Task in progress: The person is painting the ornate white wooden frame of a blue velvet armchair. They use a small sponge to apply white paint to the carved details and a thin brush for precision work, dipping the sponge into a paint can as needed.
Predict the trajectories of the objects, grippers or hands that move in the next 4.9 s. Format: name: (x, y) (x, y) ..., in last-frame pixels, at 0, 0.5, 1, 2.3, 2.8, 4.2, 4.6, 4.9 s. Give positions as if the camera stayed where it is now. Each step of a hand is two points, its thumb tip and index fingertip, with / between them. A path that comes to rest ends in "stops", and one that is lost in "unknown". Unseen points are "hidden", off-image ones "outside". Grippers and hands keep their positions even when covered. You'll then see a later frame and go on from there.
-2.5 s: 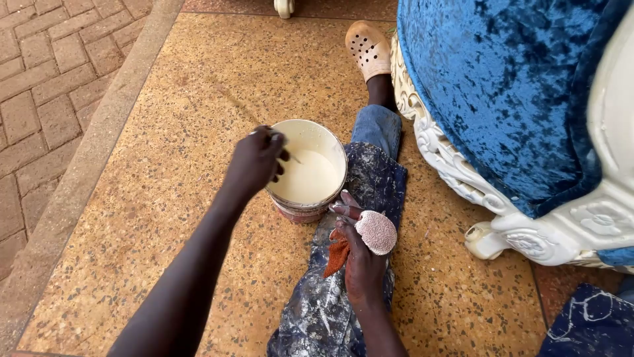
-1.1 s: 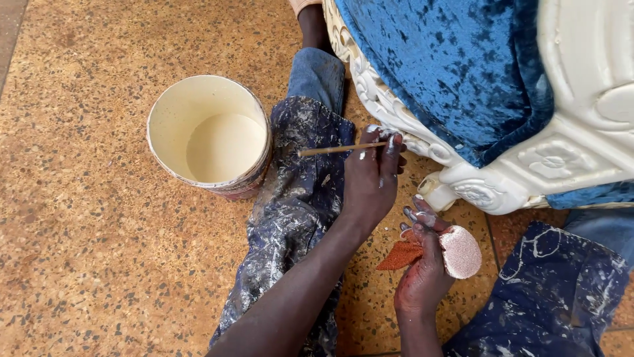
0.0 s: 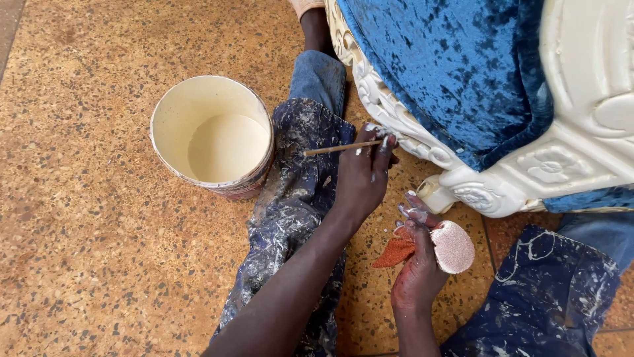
thin wooden paintbrush: (355, 146) (317, 141) (315, 143) (413, 228) (422, 189) (432, 208) (345, 176) (380, 196)
round sponge pad wrapped in orange cloth: (444, 248) (428, 237) (427, 234) (406, 194) (352, 163) (364, 172) (232, 129) (263, 150)
left hand: (390, 142)/(387, 140) (342, 125)/(349, 125) (338, 125)/(350, 127) (399, 235)/(372, 199) (363, 167)/(349, 160) (367, 170)/(364, 165) (238, 130)/(232, 128) (238, 135)/(237, 138)
right hand: (417, 227)/(412, 214) (393, 220)/(395, 207) (393, 218)/(391, 207) (378, 202)/(393, 192) (359, 214)/(401, 185) (384, 229)/(389, 212) (321, 215)/(326, 194) (337, 226)/(343, 207)

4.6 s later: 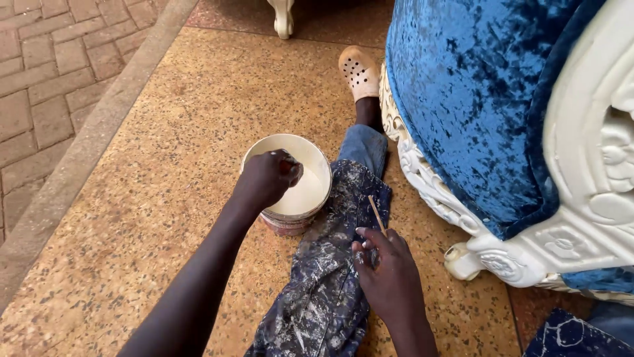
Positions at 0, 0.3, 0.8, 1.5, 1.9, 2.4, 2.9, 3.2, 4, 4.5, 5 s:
thin wooden paintbrush: (380, 222) (409, 244) (456, 279) (486, 289) (490, 286) (480, 281) (466, 272) (463, 269) (455, 254) (444, 251) (444, 245)
round sponge pad wrapped in orange cloth: (290, 171) (314, 190) (356, 226) (412, 227) (403, 205) (408, 197) (422, 207) (409, 196) (402, 178) (394, 162) (400, 149)
left hand: (296, 172)/(290, 170) (292, 176)/(289, 179) (354, 203)/(364, 220) (408, 219)/(400, 208) (393, 198)/(396, 202) (407, 194)/(406, 196) (426, 208)/(423, 204) (412, 198)/(410, 193) (408, 175)/(403, 176) (397, 159)/(393, 157) (402, 151)/(399, 145)
right hand: (356, 252)/(361, 235) (369, 265)/(375, 249) (415, 289)/(418, 271) (442, 295)/(445, 279) (443, 293)/(446, 278) (433, 287)/(438, 273) (423, 280)/(428, 266) (420, 278)/(425, 264) (414, 266)/(417, 253) (408, 268)/(411, 252) (407, 261)/(412, 246)

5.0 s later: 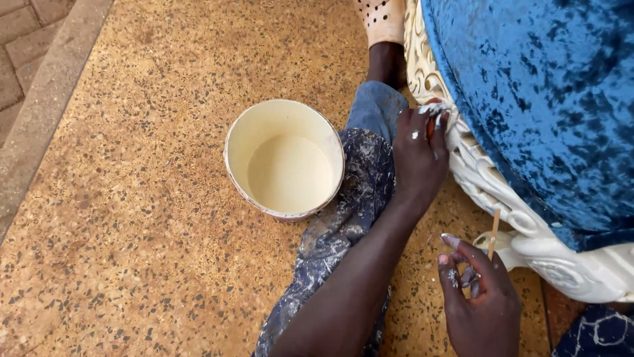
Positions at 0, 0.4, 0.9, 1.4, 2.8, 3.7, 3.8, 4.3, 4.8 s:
thin wooden paintbrush: (491, 248) (485, 242) (467, 201) (460, 197) (453, 202) (464, 190) (461, 198) (486, 242) (532, 303)
round sponge pad wrapped in orange cloth: (438, 118) (438, 119) (410, 94) (409, 110) (409, 71) (410, 79) (399, 56) (427, 158) (450, 182)
left hand: (442, 121)/(437, 113) (444, 121)/(439, 111) (414, 89)/(410, 96) (414, 108)/(413, 107) (412, 68)/(407, 67) (414, 73)/(412, 74) (403, 51)/(393, 51) (433, 157)/(430, 151) (461, 177)/(460, 176)
right hand: (440, 265)/(447, 245) (433, 260)/(439, 240) (424, 226)/(437, 200) (419, 220)/(426, 196) (413, 228)/(424, 205) (423, 215)/(432, 194) (420, 223)/(429, 199) (437, 265)/(447, 236) (471, 312)/(486, 286)

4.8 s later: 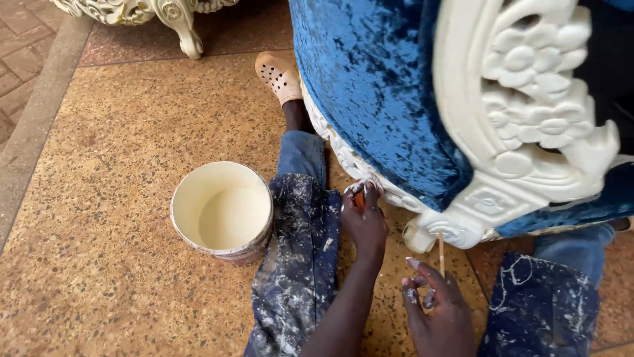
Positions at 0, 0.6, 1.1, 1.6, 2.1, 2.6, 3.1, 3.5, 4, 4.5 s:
thin wooden paintbrush: (442, 266) (457, 266) (461, 263) (480, 267) (463, 264) (456, 267) (470, 268) (476, 271) (519, 291) (406, 269)
round sponge pad wrapped in orange cloth: (364, 193) (353, 178) (392, 205) (368, 197) (349, 192) (369, 210) (367, 208) (388, 223) (379, 252) (232, 222)
left hand: (368, 187)/(370, 187) (362, 172)/(357, 171) (399, 209)/(397, 203) (370, 195)/(364, 188) (352, 188)/(355, 194) (371, 202)/(371, 204) (357, 204)/(364, 207) (375, 219)/(381, 221) (373, 240)/(382, 260) (240, 220)/(201, 187)
right hand: (404, 289)/(410, 265) (418, 285)/(421, 264) (421, 282)/(424, 261) (436, 284)/(442, 263) (425, 283)/(430, 262) (417, 285)/(419, 264) (427, 286)/(430, 265) (431, 286)/(437, 270) (466, 301)/(475, 279) (374, 289)/(376, 269)

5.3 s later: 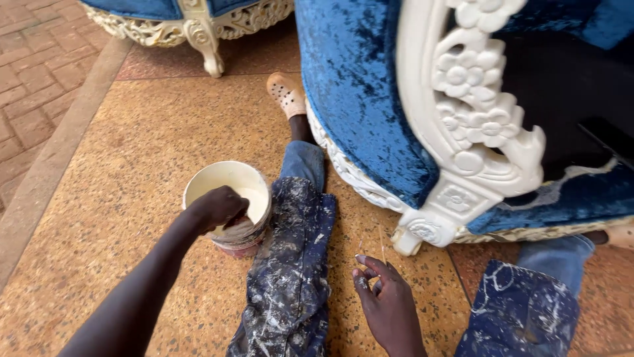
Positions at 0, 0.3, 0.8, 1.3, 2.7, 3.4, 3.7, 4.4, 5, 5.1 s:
thin wooden paintbrush: (383, 258) (407, 325) (508, 335) outside (430, 304) (420, 291) (423, 292) (438, 309) (445, 315) (444, 311)
round sponge pad wrapped in orange cloth: (238, 220) (253, 225) (345, 265) (394, 288) (331, 177) (337, 183) (362, 209) (359, 209) (349, 200) (344, 199)
left hand: (242, 211)/(233, 223) (249, 197)/(264, 209) (333, 249)/(353, 246) (386, 272)/(394, 264) (334, 173)/(332, 174) (338, 182)/(336, 181) (365, 209)/(365, 205) (360, 205)/(350, 199) (350, 208)/(354, 206) (347, 201)/(341, 199)
right hand: (355, 279)/(359, 261) (382, 277)/(385, 257) (504, 351)/(503, 297) (566, 341)/(536, 312) (405, 263)/(387, 247) (411, 253)/(383, 244) (416, 256)/(392, 245) (411, 266)/(393, 254) (416, 267)/(397, 254) (418, 267)/(397, 252)

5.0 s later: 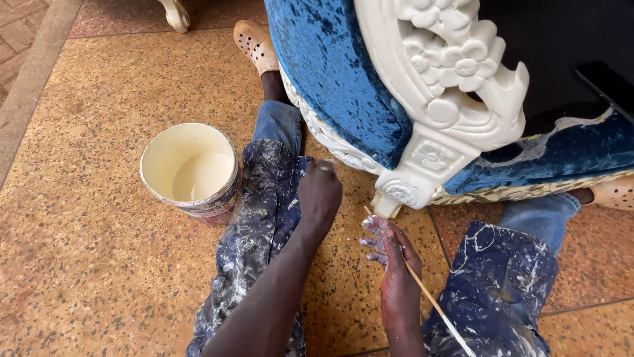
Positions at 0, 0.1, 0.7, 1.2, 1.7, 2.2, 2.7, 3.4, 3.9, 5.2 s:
thin wooden paintbrush: (419, 282) (418, 278) (415, 273) (385, 242) (382, 244) (382, 237) (374, 230) (376, 210) (366, 215) (334, 185)
round sponge pad wrapped in orange cloth: (326, 166) (319, 164) (317, 154) (322, 154) (300, 133) (322, 153) (296, 127) (317, 145) (293, 98) (278, 86)
left hand: (327, 174)/(332, 172) (322, 166)/(317, 165) (324, 154)/(317, 149) (324, 155)/(324, 153) (305, 134)/(303, 132) (325, 151)/(324, 153) (300, 126)/(299, 125) (320, 144)/(322, 146) (292, 94)/(294, 98) (280, 82)/(279, 82)
right hand: (389, 234)/(371, 220) (391, 234)/(372, 219) (390, 232)/(373, 220) (371, 223)/(360, 213) (367, 222)/(355, 217) (369, 218)/(357, 213) (373, 229)/(361, 220) (389, 217)/(372, 212) (364, 216)/(356, 209) (321, 184)/(317, 176)

